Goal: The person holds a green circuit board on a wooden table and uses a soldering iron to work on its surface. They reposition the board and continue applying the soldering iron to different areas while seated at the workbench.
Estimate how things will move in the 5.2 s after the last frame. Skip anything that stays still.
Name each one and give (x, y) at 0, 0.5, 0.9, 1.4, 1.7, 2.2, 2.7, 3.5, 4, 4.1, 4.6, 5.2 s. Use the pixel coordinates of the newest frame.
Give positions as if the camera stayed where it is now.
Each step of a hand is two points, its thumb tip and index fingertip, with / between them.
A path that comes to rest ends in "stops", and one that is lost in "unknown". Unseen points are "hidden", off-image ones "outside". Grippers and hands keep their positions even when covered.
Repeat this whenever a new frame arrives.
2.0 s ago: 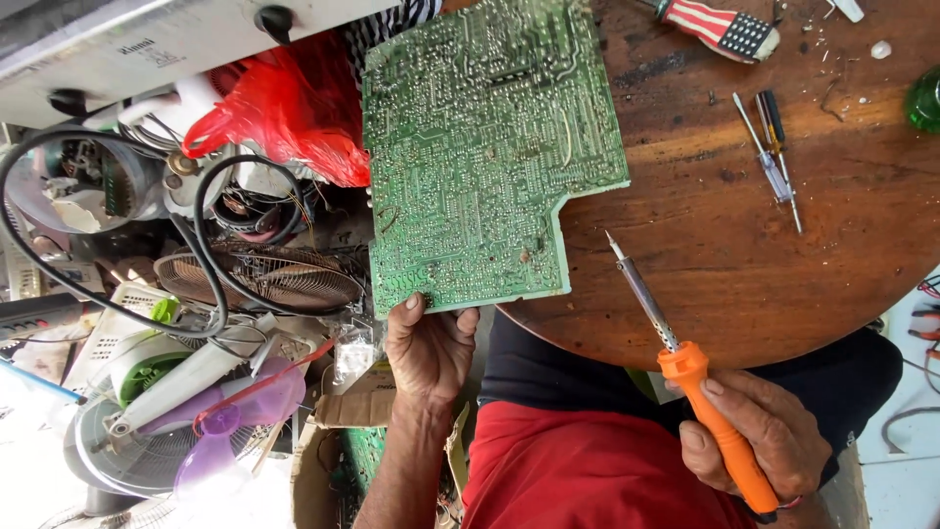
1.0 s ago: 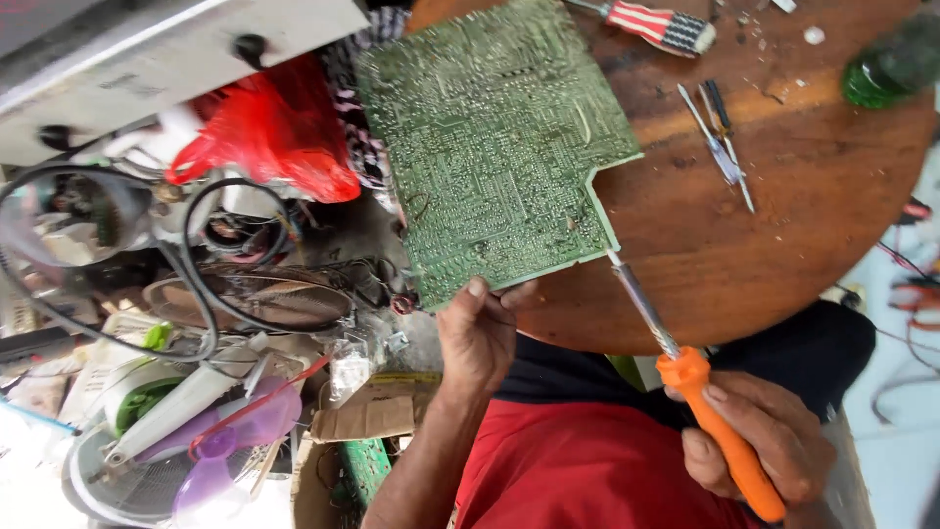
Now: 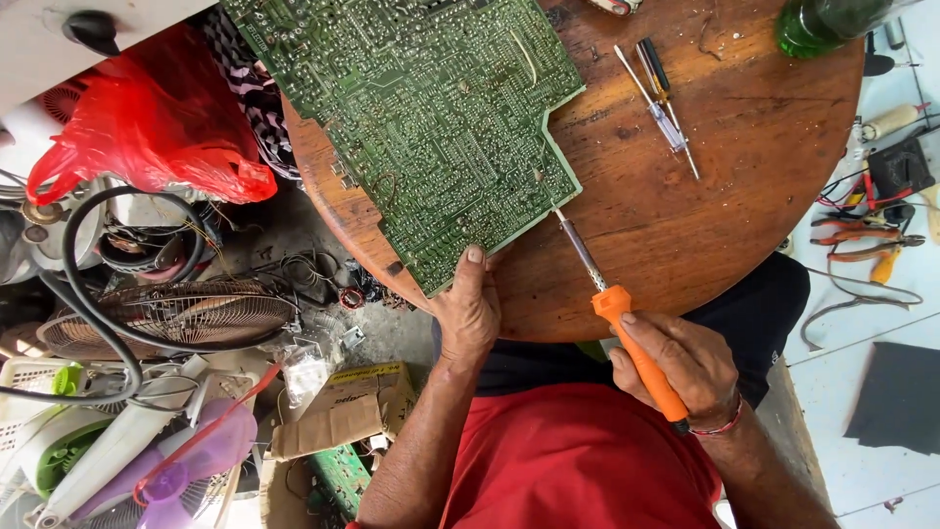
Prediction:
orange soldering iron: (614, 307) (608, 305) (608, 306) (606, 307) (603, 304) (598, 307) (603, 314) (612, 303) (647, 278) (638, 286) (607, 308) (601, 308)
left hand: (476, 249)/(447, 240) (479, 253)/(448, 241) (480, 255)/(451, 241) (483, 256)/(457, 240) (484, 255)/(464, 239) (479, 255)/(456, 237) (475, 248)/(441, 222) (482, 230)/(460, 222) (476, 247)/(450, 244) (479, 247)/(450, 243) (484, 242)/(466, 244) (476, 248)/(496, 275)
right hand: (612, 351)/(620, 318) (611, 350)/(615, 318) (608, 349)/(611, 317) (602, 348)/(609, 315) (600, 345)/(609, 315) (599, 338)/(599, 324) (605, 341)/(597, 333) (613, 339)/(610, 318) (666, 319)/(663, 281) (651, 329)/(653, 292) (609, 343)/(604, 323) (601, 341)/(609, 320)

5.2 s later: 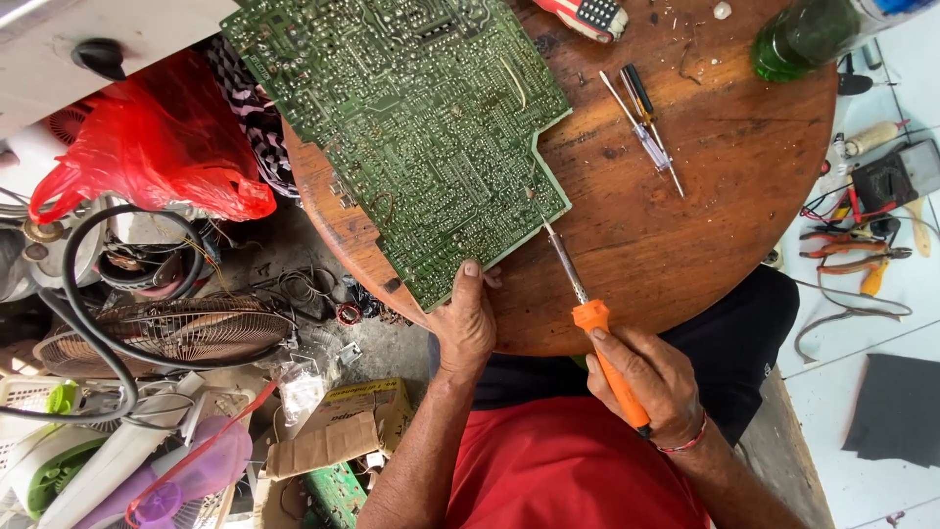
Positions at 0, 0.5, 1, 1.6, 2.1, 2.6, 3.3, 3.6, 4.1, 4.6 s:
orange soldering iron: (592, 319) (590, 316) (599, 317) (599, 316) (611, 275) (588, 255) (588, 230) (577, 244) (567, 309) (562, 309)
left hand: (470, 261)/(490, 288) (470, 261)/(486, 285) (470, 262)/(485, 286) (471, 264)/(490, 288) (410, 268)/(414, 279) (374, 265)/(360, 295) (376, 270)/(367, 288) (375, 270)/(368, 287) (379, 259)/(362, 234) (387, 247)/(378, 246)
right hand: (592, 352)/(599, 331) (589, 350)/(595, 329) (599, 355)/(610, 330) (602, 357)/(610, 327) (646, 309)/(632, 276) (629, 280)/(606, 246) (640, 243)/(604, 216) (627, 259)/(596, 241) (583, 347)/(578, 324) (579, 343)/(572, 323)

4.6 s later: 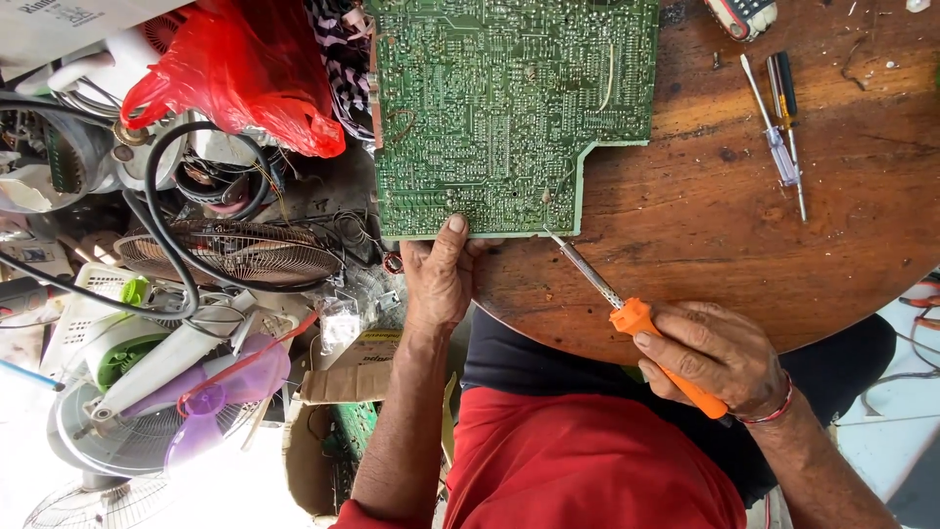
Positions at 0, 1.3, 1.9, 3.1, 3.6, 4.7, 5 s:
orange soldering iron: (633, 319) (635, 311) (619, 317) (626, 318) (628, 315) (677, 258) (683, 229)
left hand: (460, 218)/(450, 214) (464, 218)/(451, 199) (472, 212)/(452, 237) (470, 213)/(458, 212) stops
right hand: (643, 359)/(642, 338) (650, 346)/(646, 330) (634, 349)/(617, 339) (636, 359)/(625, 341) (639, 360)/(631, 338) (723, 293)/(700, 253) (742, 242)/(703, 214)

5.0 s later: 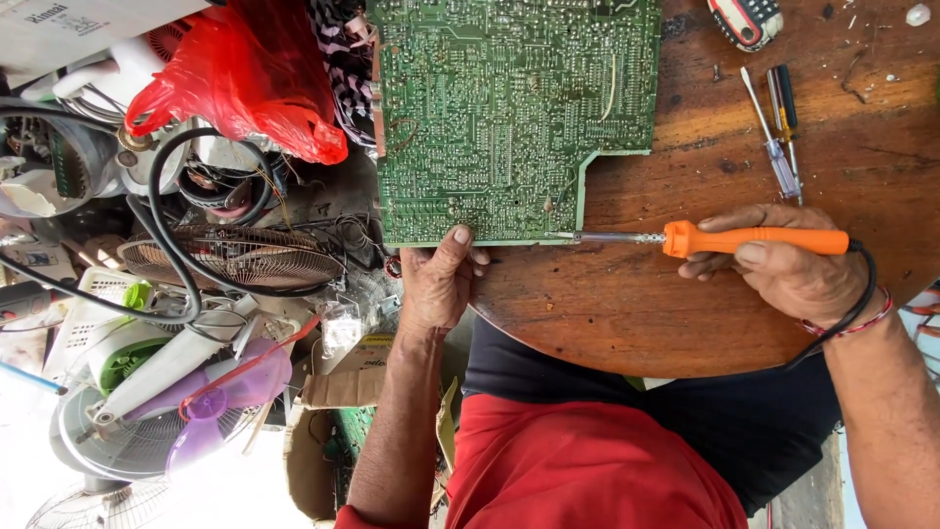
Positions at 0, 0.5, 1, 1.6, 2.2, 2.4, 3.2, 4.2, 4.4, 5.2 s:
green circuit board: (507, 98) (506, 98) (510, 102) (522, 94) (525, 83) (530, 106) (509, 203) (515, 156) (521, 143) (534, 195)
orange soldering iron: (683, 240) (682, 228) (715, 263) (691, 347) (671, 199) (693, 217) (706, 232) (679, 196) (688, 186) (754, 474)
left hand: (467, 230)/(456, 222) (466, 230)/(455, 221) (467, 237)/(454, 216) (507, 260)/(448, 211) (533, 257)/(458, 212) (513, 251)/(441, 214) (549, 409)/(403, 397) (617, 319)/(463, 218) (597, 281)/(481, 210) (564, 371)/(504, 320)
right hand: (741, 253)/(703, 225) (744, 237)/(702, 212) (751, 308)/(739, 262) (698, 386)/(706, 366) (655, 234)/(650, 232) (667, 243)/(663, 248) (651, 274)/(695, 293) (638, 251)/(679, 255) (638, 249)/(678, 252) outside/(786, 475)

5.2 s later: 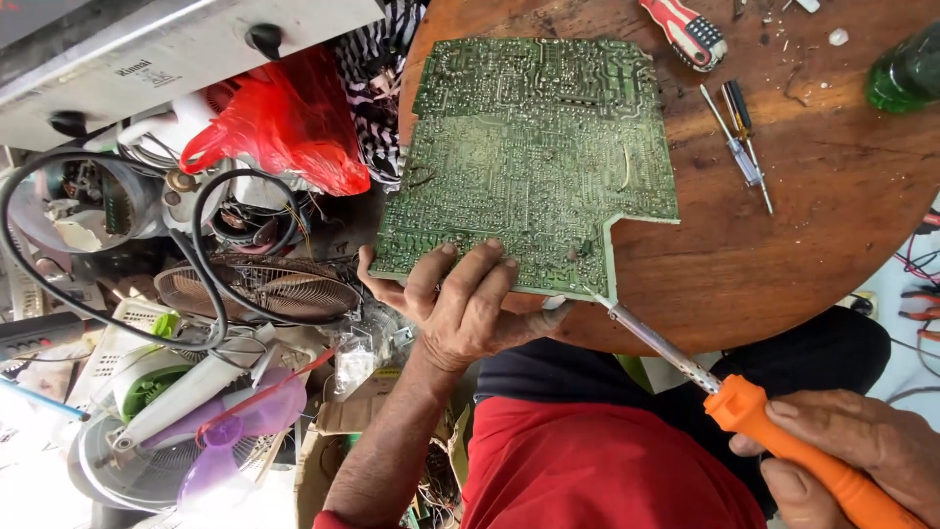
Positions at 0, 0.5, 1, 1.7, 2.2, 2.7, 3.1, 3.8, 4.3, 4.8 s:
green circuit board: (532, 162) (526, 161) (524, 161) (521, 154) (525, 156) (525, 153) (523, 153) (520, 151) (515, 146) (514, 144)
orange soldering iron: (739, 406) (720, 404) (705, 418) (768, 382) (701, 425) (703, 423) (702, 418) (707, 404) (718, 382) (706, 375)
left hand: (563, 306)/(512, 268) (559, 310)/(513, 272) (570, 315)/(512, 270) (561, 310)/(509, 263) (569, 321)/(511, 263) (570, 322)/(510, 262) (564, 321)/(508, 259) (558, 311)/(504, 261) (548, 297)/(494, 253) (538, 292)/(489, 254)
right hand: (775, 463)/(764, 399) (752, 459)/(744, 394) (722, 464)/(725, 425) (755, 446)/(752, 407) (709, 480)/(706, 441) (712, 482)/(707, 442) (713, 458)/(711, 436) (734, 466)/(713, 423) (747, 437)/(734, 398) (733, 425)/(723, 390)

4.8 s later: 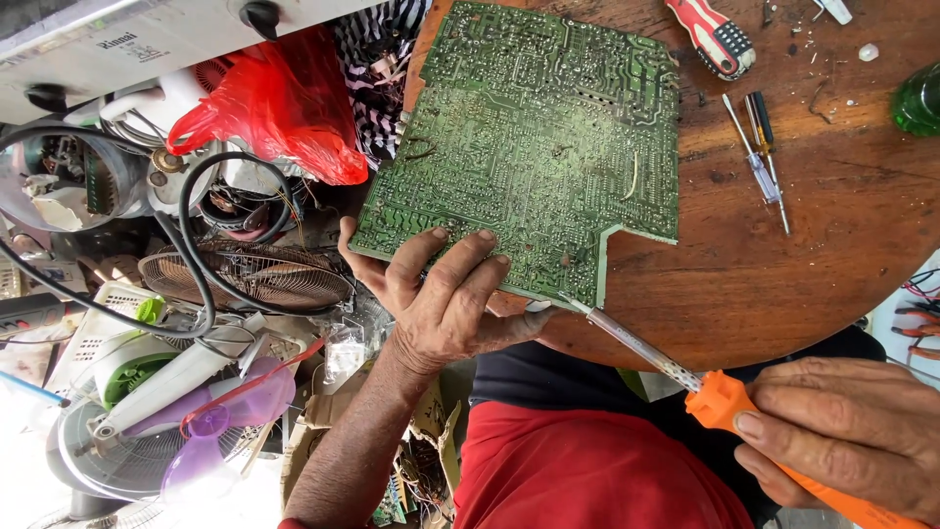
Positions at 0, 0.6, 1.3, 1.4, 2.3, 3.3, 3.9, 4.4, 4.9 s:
green circuit board: (535, 151) (536, 150) (531, 150) (534, 149) (548, 159) (548, 188) (552, 187) (558, 175) (565, 167)
orange soldering iron: (721, 403) (732, 408) (725, 392) (724, 384) (863, 506) (676, 270) (672, 270) (683, 271) (716, 266)
left hand: (551, 309)/(501, 266) (552, 314)/(501, 262) (550, 310)/(497, 260) (552, 313)/(502, 262) (560, 325)/(504, 270) (522, 397)/(454, 363) (462, 330)/(425, 313) (556, 319)/(557, 363) (584, 302)/(570, 290)
right hand: (745, 454)/(740, 423) (759, 461)/(756, 425) (755, 439)/(743, 404) (752, 434)/(742, 396) (766, 477)/(791, 438) (631, 315)/(675, 285) (630, 306)/(663, 278) (650, 326)/(678, 290) (655, 310)/(711, 284)

